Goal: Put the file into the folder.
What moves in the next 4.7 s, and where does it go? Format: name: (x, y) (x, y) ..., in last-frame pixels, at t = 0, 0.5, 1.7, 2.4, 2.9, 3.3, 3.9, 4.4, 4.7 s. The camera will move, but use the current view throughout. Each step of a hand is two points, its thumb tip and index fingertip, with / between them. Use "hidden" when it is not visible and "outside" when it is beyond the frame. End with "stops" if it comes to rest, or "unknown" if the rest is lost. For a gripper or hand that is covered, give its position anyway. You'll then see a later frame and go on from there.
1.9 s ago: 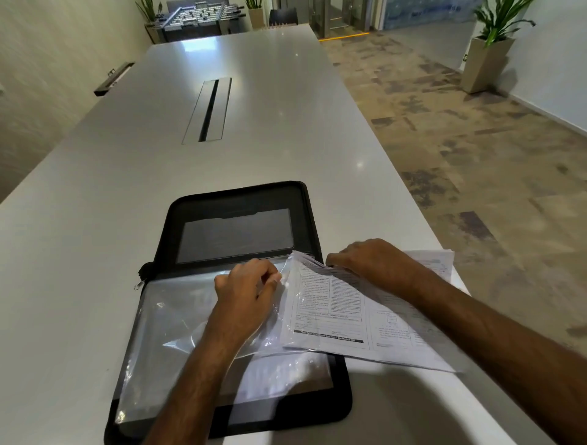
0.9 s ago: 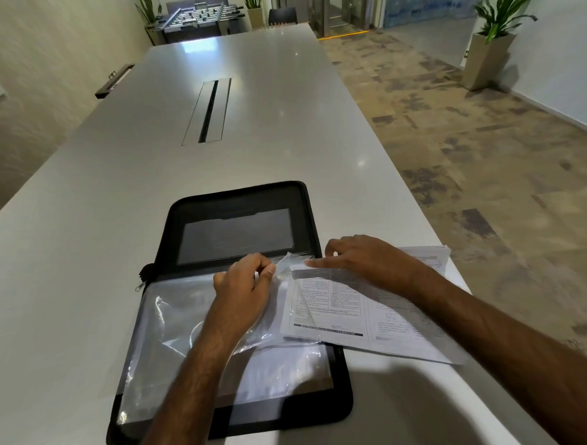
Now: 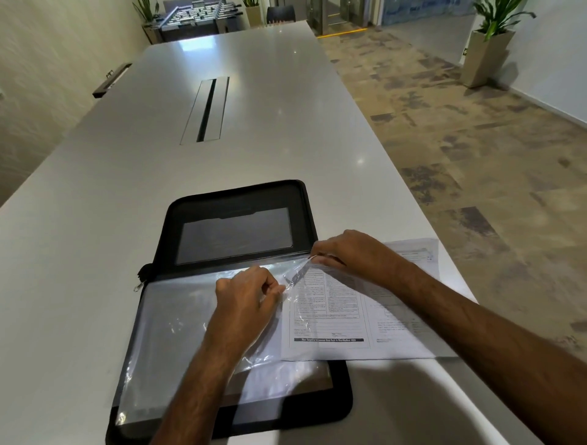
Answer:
maroon and black zip folder: (237, 297) (236, 298) (235, 300) (232, 305) (230, 308) stops
printed paper sheets: (365, 301) (360, 306) (359, 308) (358, 306) (363, 307) (350, 302) (307, 312) (293, 316) (276, 319)
left hand: (282, 280)/(274, 289) (288, 290)/(280, 296) (290, 301)/(284, 306) (287, 303)/(281, 310) (283, 299)/(279, 308) (286, 298)/(280, 305) stops
right hand: (310, 256)/(314, 254) (303, 256)/(307, 257) (364, 253)/(377, 235) (381, 279)/(408, 262) (413, 282)/(417, 275) (402, 280)/(405, 270) (357, 287)/(360, 277) (357, 291)/(365, 303) (343, 299)/(346, 306)

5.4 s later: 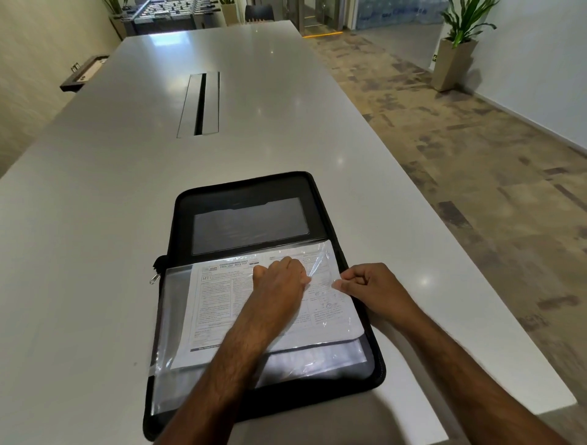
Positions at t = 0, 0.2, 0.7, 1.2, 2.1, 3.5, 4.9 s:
printed paper sheets: (269, 304) (268, 305) (260, 310) (249, 312) (252, 313) stops
left hand: (310, 275)/(305, 279) (310, 276)/(306, 283) (312, 275)/(307, 282) (311, 277)/(307, 282) (239, 310)/(220, 274) (167, 239)/(170, 243) (158, 279)/(160, 264)
right hand: (335, 282)/(336, 288) (336, 279)/(336, 284) (328, 285)/(330, 287) (308, 291)/(318, 292) (276, 332)/(286, 279) (323, 221)/(328, 216) (355, 218)/(342, 220)

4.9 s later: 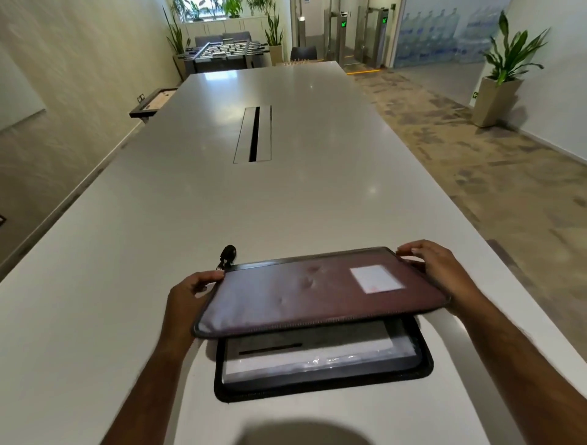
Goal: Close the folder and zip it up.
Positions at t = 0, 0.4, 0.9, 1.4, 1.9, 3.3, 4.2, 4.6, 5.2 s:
maroon and black zip folder: (319, 307) (317, 321) (322, 320) (320, 320) (328, 319) (343, 320) (344, 326) stops
left hand: (219, 293)/(223, 280) (223, 302)/(221, 287) (286, 265)/(280, 252) (285, 272)/(279, 260) (279, 298)/(271, 284) (230, 425)/(257, 402) (253, 443)/(255, 438) (248, 429)/(248, 426) (249, 426)/(247, 426)
right hand: (413, 251)/(399, 252) (401, 271)/(398, 271) (323, 404)/(311, 348) (343, 386)/(328, 356) (414, 353)/(377, 323) (292, 428)/(302, 418) outside (281, 434)/outside (340, 431)/outside

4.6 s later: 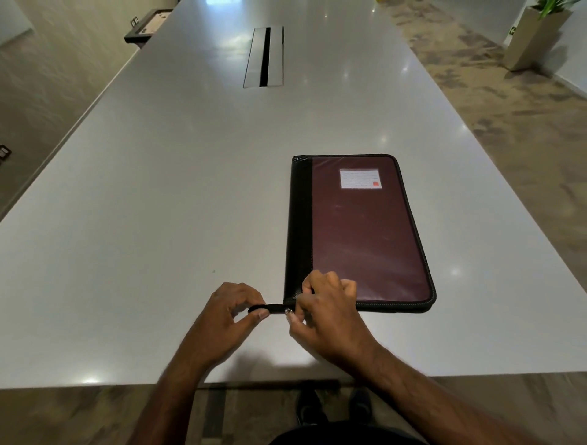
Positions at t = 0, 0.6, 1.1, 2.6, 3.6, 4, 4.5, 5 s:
left hand: (265, 309)/(265, 307) (265, 307)/(263, 307) (265, 310)/(264, 309) (398, 311)/(402, 281) (397, 305)/(401, 293) stops
right hand: (293, 313)/(305, 322) (344, 315)/(356, 324) (376, 320)/(385, 328) (429, 311)/(440, 316) (442, 274)/(450, 276) (435, 254)/(442, 254) (425, 227)/(433, 224) (417, 203)/(426, 204)

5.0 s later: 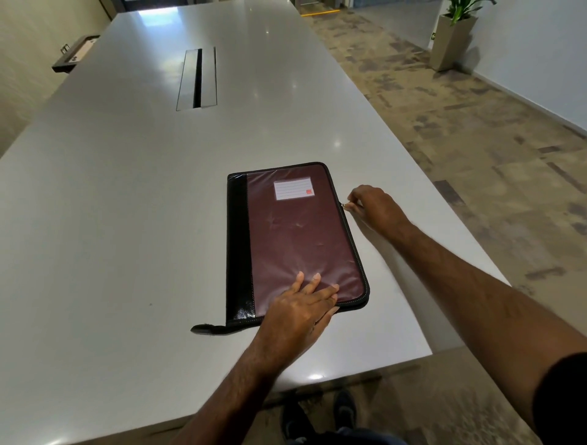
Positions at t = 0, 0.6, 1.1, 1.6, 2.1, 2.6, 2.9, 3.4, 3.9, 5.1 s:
left hand: (330, 308)/(333, 295) (331, 304)/(332, 296) (337, 285)/(327, 273) (326, 172)/(316, 163) (341, 162)/(323, 165) (327, 162)/(322, 163) (325, 160)/(322, 159) (315, 155)/(311, 157) (289, 157)/(284, 158) (230, 172)/(222, 179)
right hand: (346, 205)/(355, 205) (337, 177)/(344, 178) (332, 171)/(340, 172) (332, 168)/(333, 169) (340, 167)/(333, 167) (341, 173)/(342, 184) (321, 177)/(339, 186) (323, 179)/(338, 186) (324, 180)/(340, 184) (324, 179)/(340, 189)

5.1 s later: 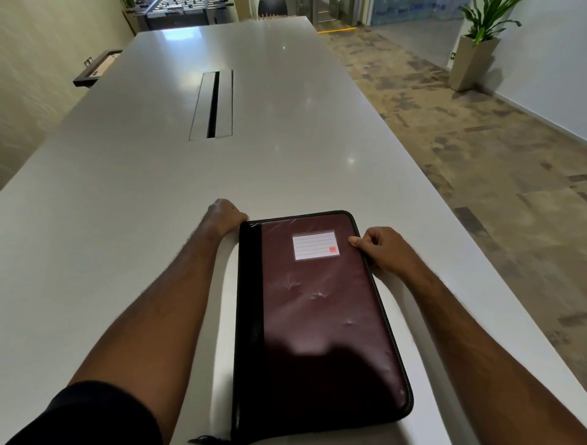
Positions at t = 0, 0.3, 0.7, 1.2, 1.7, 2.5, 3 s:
maroon and black zip folder: (314, 310) (314, 311) (313, 311) (313, 310) (314, 312) (212, 306) (146, 334)
left hand: (244, 220)/(235, 227) (240, 220)/(231, 243) (241, 279)/(230, 292) (245, 292)/(236, 314) (245, 290)/(236, 309) (142, 290)/(134, 312) (75, 318)/(70, 336)
right hand: (351, 238)/(371, 251) (355, 252)/(372, 264) (374, 286)/(381, 300) (372, 290)/(383, 312) (377, 302)/(372, 301) (285, 293)/(286, 273) (215, 327)/(202, 320)

